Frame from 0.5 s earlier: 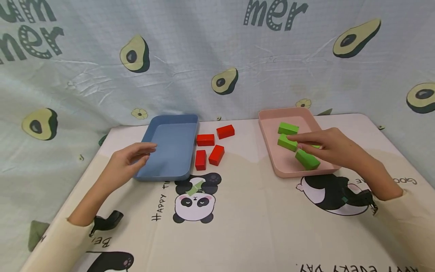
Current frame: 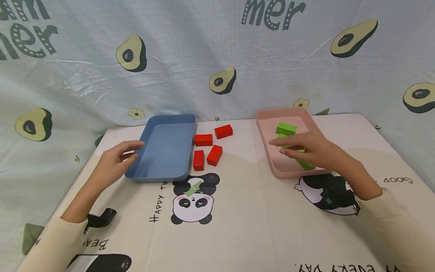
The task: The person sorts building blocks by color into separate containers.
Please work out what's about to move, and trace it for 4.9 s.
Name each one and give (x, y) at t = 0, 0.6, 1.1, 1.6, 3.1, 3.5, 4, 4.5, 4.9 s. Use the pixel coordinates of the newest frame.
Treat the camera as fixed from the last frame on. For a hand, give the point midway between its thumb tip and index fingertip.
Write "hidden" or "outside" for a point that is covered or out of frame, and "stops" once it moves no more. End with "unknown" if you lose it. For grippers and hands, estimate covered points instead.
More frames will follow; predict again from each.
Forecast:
left hand: (138, 149) (134, 145) (134, 153) (134, 153) (134, 157) stops
right hand: (274, 149) (251, 157) (232, 150) (217, 145) (214, 156) (214, 154) (210, 150) (207, 151) (203, 154)

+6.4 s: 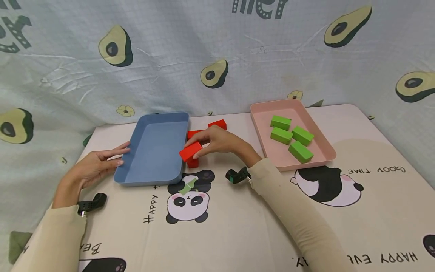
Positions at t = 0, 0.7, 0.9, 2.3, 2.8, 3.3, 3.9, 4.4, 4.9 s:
red block: (190, 151) (185, 151) (185, 151) (173, 153) (171, 153) (168, 154) (166, 153) (158, 155) (151, 155)
right hand: (187, 153) (183, 152) (183, 153) (170, 153) (168, 154) (165, 154) (163, 154) (154, 155) (146, 156)

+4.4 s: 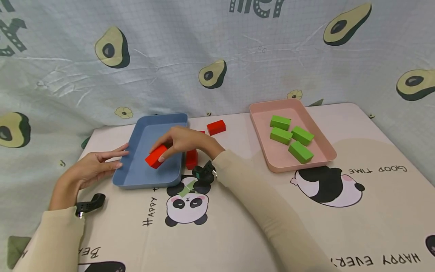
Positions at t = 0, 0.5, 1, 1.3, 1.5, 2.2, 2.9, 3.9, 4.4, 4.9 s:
red block: (156, 156) (149, 157) (148, 161) (150, 162) (152, 162) stops
red block: (202, 132) (202, 132) (202, 132) (202, 132) (202, 132) (202, 132) (202, 132) (196, 119) (194, 119) (202, 123)
right hand: (153, 157) (144, 158) (144, 162) (145, 163) (146, 164) (161, 151) (188, 136) (193, 135) (192, 138) (200, 143)

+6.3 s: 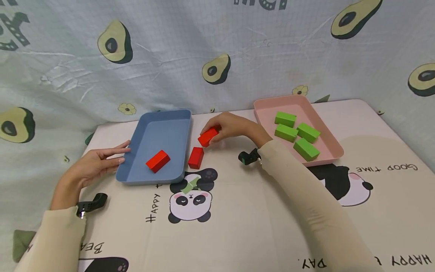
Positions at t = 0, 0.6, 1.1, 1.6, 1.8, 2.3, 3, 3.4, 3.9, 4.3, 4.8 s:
red block: (208, 137) (206, 136) (208, 139) (206, 138) (204, 138) (201, 138) (201, 141) (197, 141) (192, 141) (186, 143) (177, 145)
right hand: (205, 138) (201, 139) (203, 142) (202, 141) (199, 141) (197, 142) (196, 144) (192, 144) (187, 145) (181, 146) (172, 148)

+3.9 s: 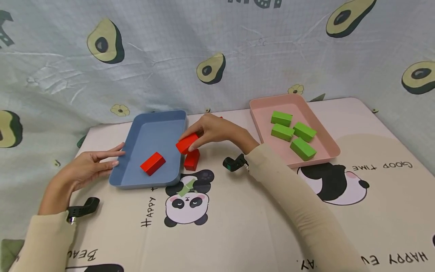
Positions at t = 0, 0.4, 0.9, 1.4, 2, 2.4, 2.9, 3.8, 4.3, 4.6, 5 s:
red block: (153, 163) (153, 163) (153, 163) (153, 163) (153, 163) (153, 163) (149, 164) (142, 168) stops
red block: (187, 143) (181, 144) (172, 146) (169, 147) (167, 148) (165, 156) (163, 155) (154, 153) (153, 149) (152, 144) (149, 145)
right hand: (182, 146) (176, 148) (167, 150) (163, 150) (163, 151) (161, 158) (160, 157) (151, 154) (148, 149) (147, 144) (145, 144)

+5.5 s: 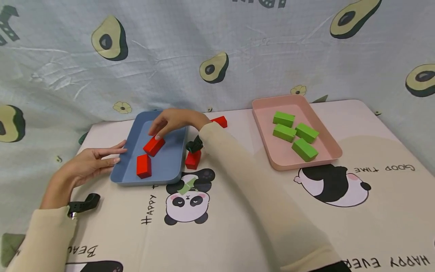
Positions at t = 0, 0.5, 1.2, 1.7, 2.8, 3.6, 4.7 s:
red block: (193, 159) (193, 159) (193, 159) (194, 159) (198, 157) (197, 151) (198, 144)
right hand: (151, 138) (161, 137) (188, 147) (192, 155) (193, 159) (194, 153) (195, 146)

